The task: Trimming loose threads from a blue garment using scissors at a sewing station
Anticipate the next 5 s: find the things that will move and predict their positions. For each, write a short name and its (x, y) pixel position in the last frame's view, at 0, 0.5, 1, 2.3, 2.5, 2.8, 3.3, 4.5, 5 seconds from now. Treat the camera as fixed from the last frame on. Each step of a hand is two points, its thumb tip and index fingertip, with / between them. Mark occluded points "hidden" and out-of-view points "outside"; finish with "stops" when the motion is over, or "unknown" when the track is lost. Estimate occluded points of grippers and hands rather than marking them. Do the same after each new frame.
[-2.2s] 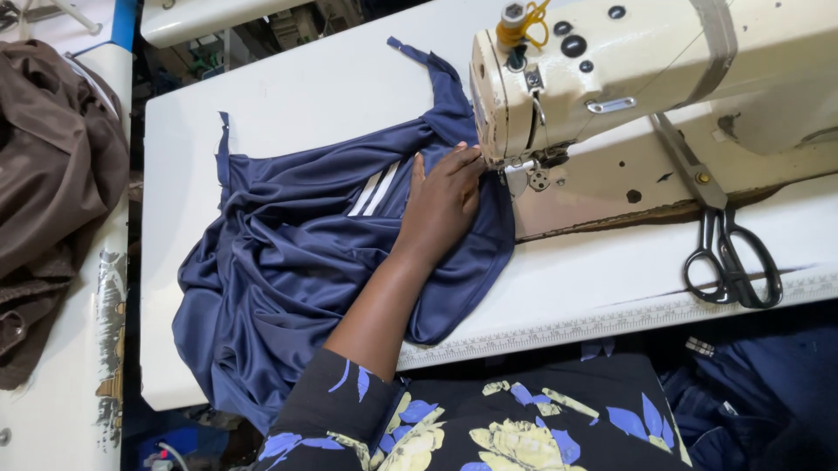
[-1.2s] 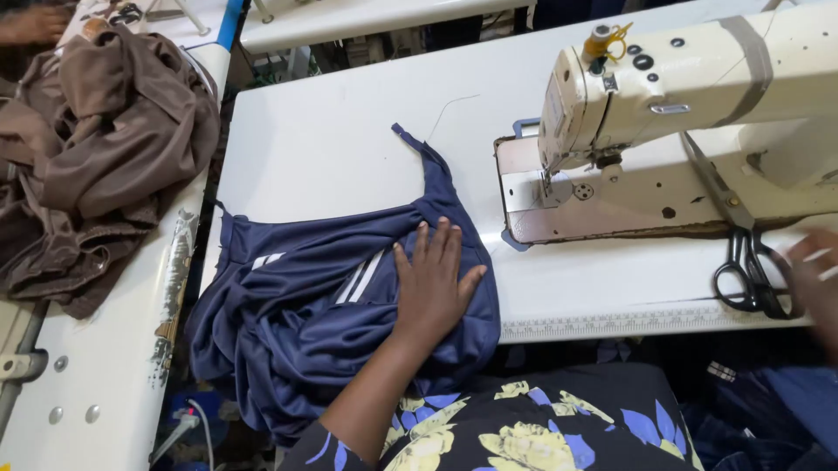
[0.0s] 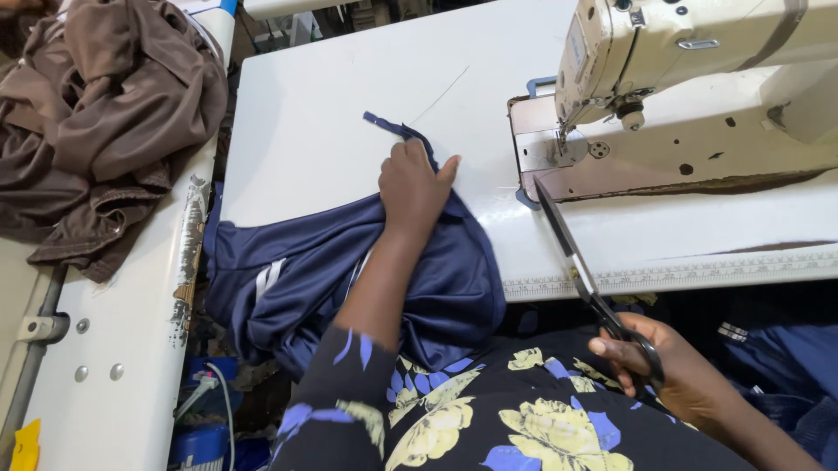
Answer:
navy blue garment with white stripes: (340, 275) (344, 292) (362, 297) (360, 290) (360, 287) (359, 290) (355, 286) (332, 329) (522, 333)
large black-handled scissors: (592, 293) (578, 307) (575, 271) (812, 197) stops
left hand: (452, 164)/(420, 160) (454, 205)/(466, 187) (490, 201)/(498, 196) (461, 160)/(458, 166) (466, 161)/(459, 166) (468, 162)/(463, 166) (466, 162)/(461, 166) (79, 259)/(110, 232) (504, 224)/(496, 206)
right hand: (594, 346)/(598, 339) (584, 360)/(595, 355) (565, 333)/(604, 288) (620, 230)/(617, 209) (526, 200)/(526, 182) (626, 165)/(629, 158) (531, 213)/(533, 183) (601, 296)/(592, 276) (614, 318)/(608, 307)

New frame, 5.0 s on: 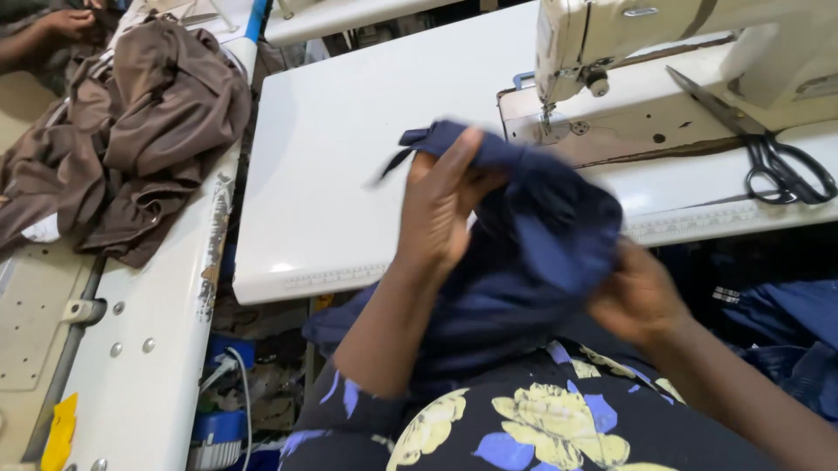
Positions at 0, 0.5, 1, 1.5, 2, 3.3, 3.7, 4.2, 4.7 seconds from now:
navy blue garment with white stripes: (504, 255) (448, 311) (442, 322) (446, 309) (440, 315) (456, 312) (546, 302) (553, 218) (521, 238)
left hand: (475, 141)/(471, 136) (570, 263)/(562, 253) (544, 278)/(547, 255) (539, 254)/(541, 247) (527, 266)/(519, 270) (555, 277)/(553, 282) (622, 185)/(606, 183) (608, 64)/(584, 89) (536, 119)/(529, 123)
right hand: (587, 246)/(582, 238) (575, 260)/(579, 224) (553, 251)/(529, 220) (582, 232)/(576, 231) (563, 266)/(557, 267) (566, 283)/(565, 275) (597, 212)/(590, 200) (609, 110)/(615, 125) (561, 165)/(553, 160)

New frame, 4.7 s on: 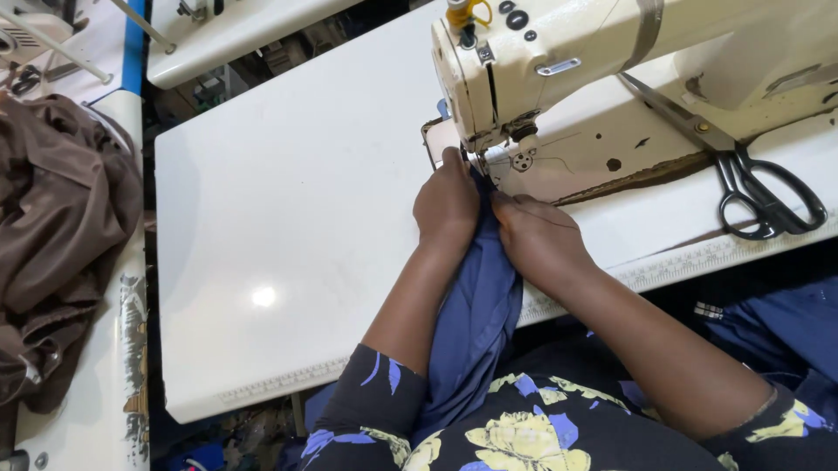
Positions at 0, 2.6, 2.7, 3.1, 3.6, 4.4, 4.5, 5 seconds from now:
navy blue garment with white stripes: (471, 314) (460, 332) (461, 336) (458, 342) (468, 353) (435, 348) (434, 344) (445, 355)
left hand: (465, 167)/(459, 170) (486, 214)/(496, 182) (487, 216)/(496, 185) (487, 320)/(470, 301) (463, 230)/(444, 231) (423, 273)/(423, 251) (422, 279)/(424, 253) (470, 217)/(470, 219)

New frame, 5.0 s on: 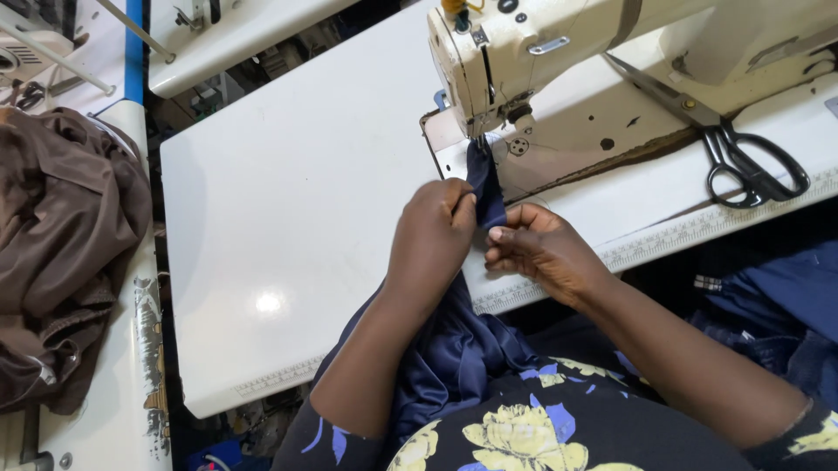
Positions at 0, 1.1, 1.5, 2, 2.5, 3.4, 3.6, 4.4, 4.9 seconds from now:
navy blue garment with white stripes: (452, 327) (442, 328) (436, 328) (440, 331) (443, 327) (456, 318) (447, 322) (445, 294) (442, 294)
left hand: (469, 193)/(470, 195) (452, 209)/(455, 200) (463, 228)/(467, 218) (489, 215)/(499, 199) (479, 217)/(493, 199) (476, 238)/(466, 237) (510, 218)/(505, 206) (481, 241)/(493, 210) (495, 252)/(508, 225)
right hand: (493, 229)/(493, 226) (453, 235)/(463, 246) (484, 187)/(484, 182) (513, 224)/(510, 216) (513, 206)/(508, 210) (487, 294)/(477, 270) (478, 293)/(466, 279) (519, 228)/(508, 218) (515, 219)/(507, 211)

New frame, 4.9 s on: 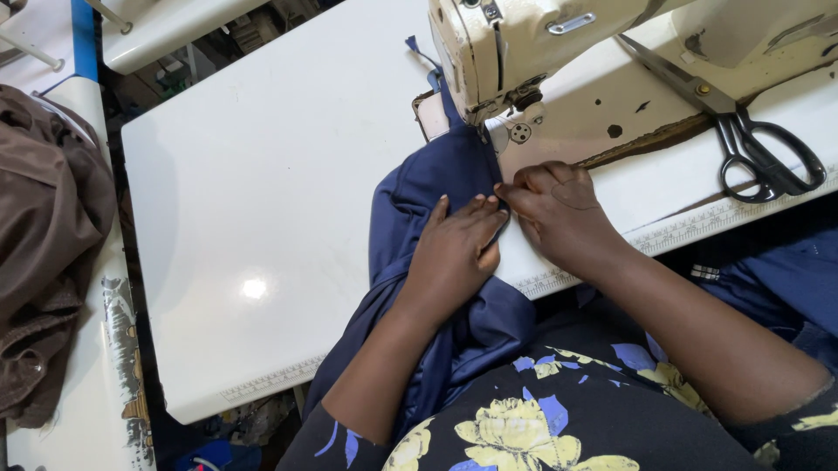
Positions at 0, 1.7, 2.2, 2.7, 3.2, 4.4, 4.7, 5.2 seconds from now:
navy blue garment with white stripes: (439, 288) (432, 264) (385, 287) (373, 326) (388, 356) (396, 370) (380, 396) (384, 401)
large black-handled scissors: (725, 111) (725, 111) (725, 111) (717, 124) (562, 313) (514, 331) (524, 332) (506, 330)
left hand: (494, 244)/(508, 214) (486, 175)/(485, 148) (412, 181)/(370, 151) (429, 282)/(378, 248) (378, 295)/(382, 299) (357, 301)/(366, 279) (374, 315)/(387, 317) (396, 325)/(407, 319)

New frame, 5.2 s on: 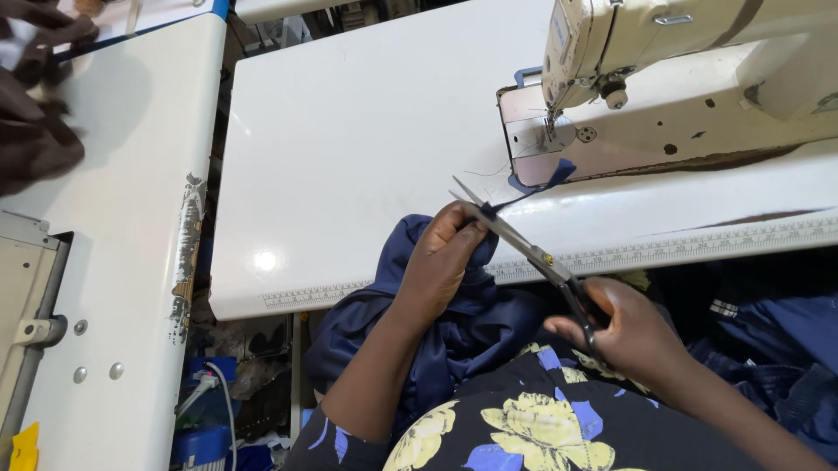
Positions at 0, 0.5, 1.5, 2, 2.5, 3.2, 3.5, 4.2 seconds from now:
navy blue garment with white stripes: (426, 321) (450, 288) (422, 291) (417, 298) (416, 295) (430, 305) (446, 308) (438, 336)
large black-handled scissors: (557, 273) (678, 201) (742, 148) stops
small navy fabric scrap: hidden (544, 156) (387, 117) stops
left hand: (481, 222)/(491, 220) (541, 183)/(540, 180) (451, 153)/(455, 152) (450, 156)/(454, 154) (452, 158)/(454, 155) (456, 163)/(462, 164) (431, 192)/(486, 188) (581, 283)/(545, 263)
right hand: (544, 324)/(562, 310) (687, 245)/(690, 249) (616, 155)/(632, 164) (565, 151)/(582, 119) (545, 158)/(571, 126) (500, 241)/(477, 258) (524, 291)/(510, 264) (548, 254)/(551, 227)

